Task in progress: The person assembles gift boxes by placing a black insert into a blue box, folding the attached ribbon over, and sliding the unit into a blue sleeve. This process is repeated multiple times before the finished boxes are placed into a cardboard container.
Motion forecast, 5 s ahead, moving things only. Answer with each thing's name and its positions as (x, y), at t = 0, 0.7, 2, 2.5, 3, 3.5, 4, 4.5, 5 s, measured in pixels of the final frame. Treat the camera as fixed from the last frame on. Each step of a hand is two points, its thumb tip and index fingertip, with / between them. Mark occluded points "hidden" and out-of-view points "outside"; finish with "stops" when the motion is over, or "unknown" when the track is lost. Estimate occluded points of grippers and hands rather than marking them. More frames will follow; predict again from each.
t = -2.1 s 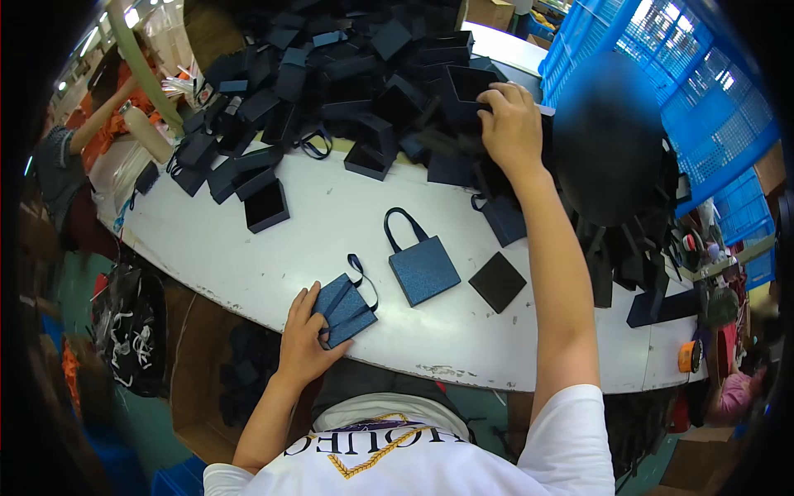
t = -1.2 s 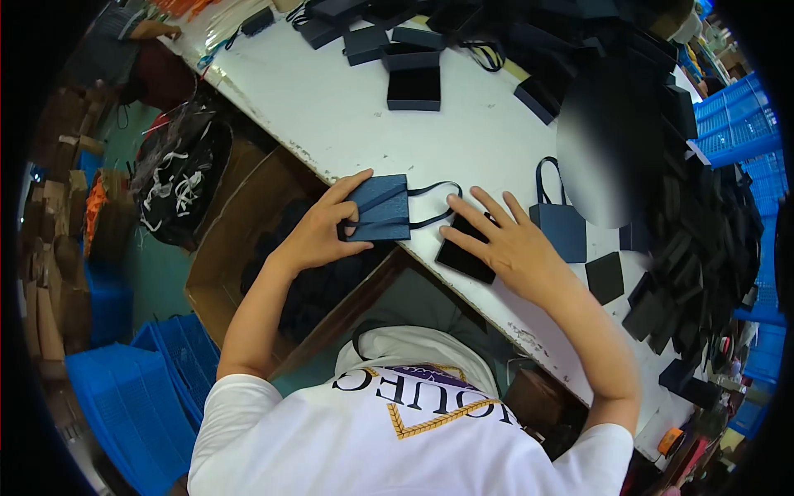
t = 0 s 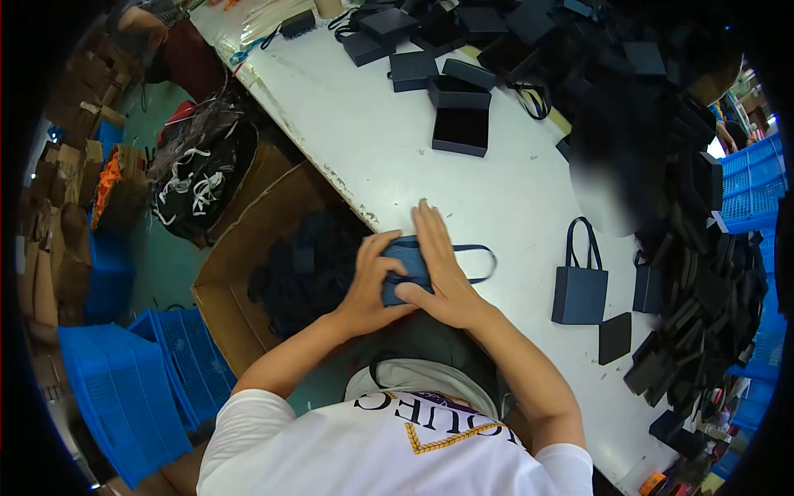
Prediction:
blue sleeve with ribbon handles: hidden hidden (594, 90) (511, 285) (505, 296) (486, 291) (443, 258) (408, 246) (403, 241)
blue box tray with black insert: hidden (537, 189) (542, 196) (542, 196) (542, 196) (542, 196) (520, 210) (485, 209) (462, 214)
blue box tray with black insert: (459, 93) (459, 93) (528, 126) stops
blue box tray with pull tab: (413, 71) (413, 69) hidden (472, 93) stops
left hand: (415, 304)/(401, 271) (404, 76)/(384, 55) (481, 91)/(481, 74) (482, 315)/(513, 235) (490, 314)/(518, 260) (479, 291)/(478, 285) (423, 291)/(416, 270) (398, 280)/(377, 264) (391, 274)/(373, 258)
right hand: (388, 293)/(416, 213) (532, 227)/(534, 206) (603, 78)/(592, 74) (538, 286)/(531, 277) (549, 310)/(552, 297) (541, 279)/(532, 257) (516, 247)/(538, 186) (490, 243)/(516, 179) (469, 246)/(493, 186)

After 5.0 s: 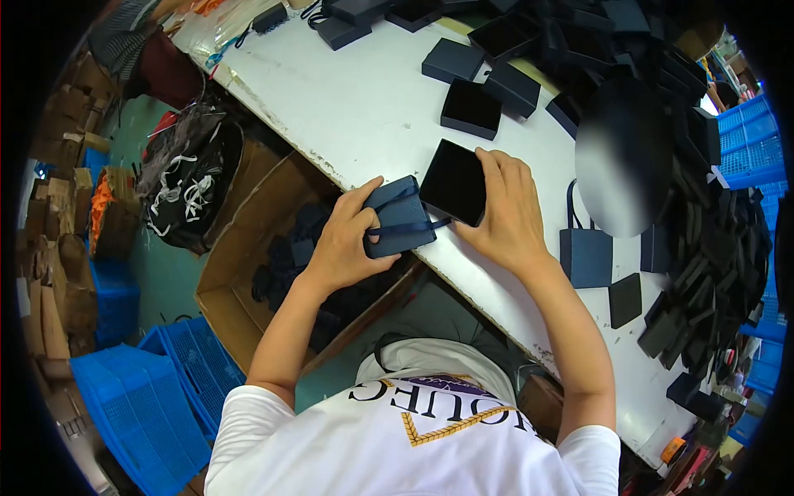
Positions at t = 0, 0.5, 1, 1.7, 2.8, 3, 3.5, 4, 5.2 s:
blue sleeve with ribbon handles: (397, 217) (402, 238) (350, 246) hidden hidden hidden hidden hidden hidden
blue box tray with black insert: (455, 182) (455, 240) hidden hidden hidden hidden hidden hidden hidden
blue sleeve with ribbon handles: (586, 258) (586, 258) (586, 258) (517, 265) (417, 226) (425, 225) (427, 228) (418, 215) (326, 259)
blue box tray with black insert: (471, 109) (471, 109) (471, 109) (471, 109) (496, 146) (524, 206) (501, 217) (459, 179) hidden
blue box tray with black insert: (512, 89) (512, 89) (512, 89) (512, 89) (526, 100) (527, 110) stops
left hand: (389, 253)/(368, 237) (392, 272)/(379, 234) (361, 274)/(320, 229) (524, 247)/(505, 239) (431, 264)/(396, 229) (436, 260)/(410, 231) (421, 270)/(401, 254) (412, 258)/(382, 250) (343, 292)/(307, 245)
right hand: (466, 215)/(484, 150) (467, 273)/(459, 205) (433, 276)/(485, 192) (484, 297)/(562, 255) (507, 183)/(498, 164) (518, 255)/(519, 230) (541, 227)/(512, 176) (473, 207)/(486, 149) (423, 234)/(439, 167)

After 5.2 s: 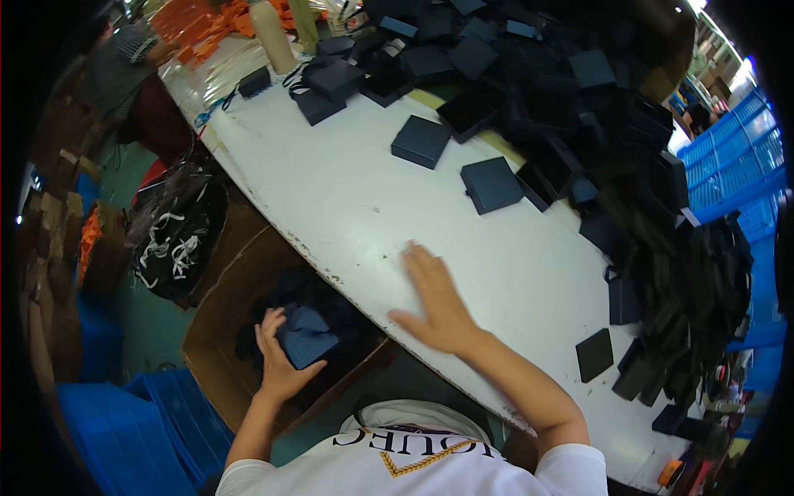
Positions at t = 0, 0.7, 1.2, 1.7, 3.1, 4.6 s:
blue sleeve with ribbon handles: hidden hidden hidden hidden (433, 287) (398, 275)
blue sleeve with ribbon handles: hidden hidden hidden (409, 55) (573, 331) (573, 331)
left hand: (321, 363)/(287, 322) (441, 91)/(442, 39) (457, 69)/(460, 35) (449, 56)/(449, 50) (433, 261)/(408, 239) (380, 311)/(368, 287)
right hand: (391, 316)/(404, 256) (380, 302)/(382, 265) (382, 301)/(378, 277) (383, 300)/(380, 278) (431, 358)/(430, 335) (491, 228)/(516, 204)

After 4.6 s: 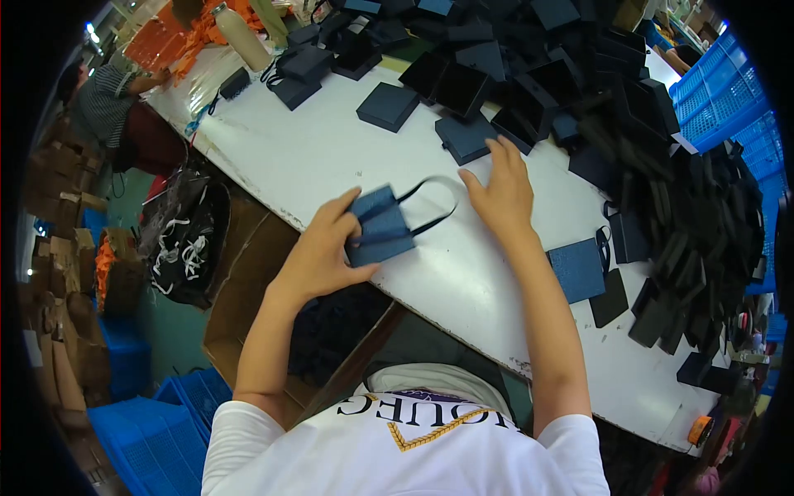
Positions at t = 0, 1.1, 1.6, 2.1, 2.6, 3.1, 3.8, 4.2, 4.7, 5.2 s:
blue box tray with black insert: (466, 136) (449, 201) (400, 221) (413, 270) hidden hidden hidden hidden hidden hidden
blue sleeve with ribbon handles: (377, 227) (360, 252) (359, 251) (369, 273) (377, 279) stops
left hand: (366, 265)/(349, 242) (358, 288)/(335, 267) (361, 286)/(337, 266) (367, 307)/(348, 279) (384, 309)/(352, 289) stops
right hand: (468, 172)/(490, 144) (448, 245)/(453, 169) (409, 245)/(404, 187) (417, 303)/(392, 235) (421, 248)/(417, 225) (394, 278)/(388, 261) (411, 242)/(411, 233) (398, 250)/(404, 228) (406, 241)/(407, 216) (398, 251)/(396, 226)

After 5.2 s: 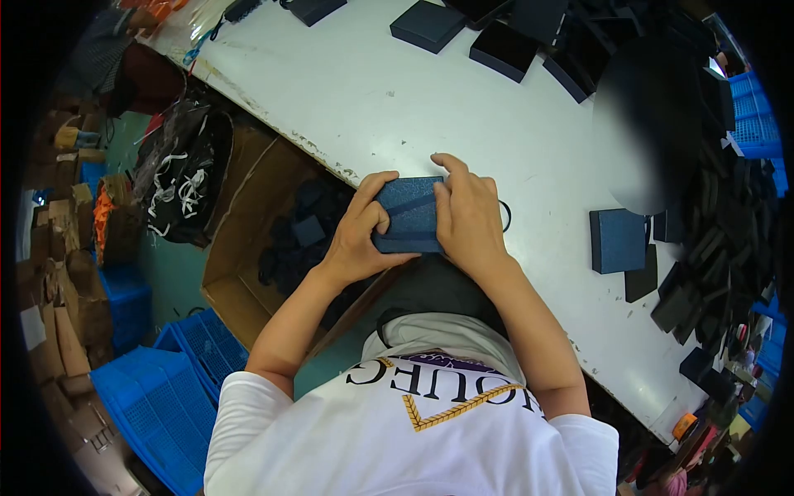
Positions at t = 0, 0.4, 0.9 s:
blue sleeve with ribbon handles: (409, 215) (410, 215) (366, 222)
left hand: (411, 252)/(378, 228) (412, 250)/(379, 228) (378, 258)/(335, 247)
right hand: (438, 187)/(439, 157) (465, 189)/(462, 158) (500, 174)/(501, 152)

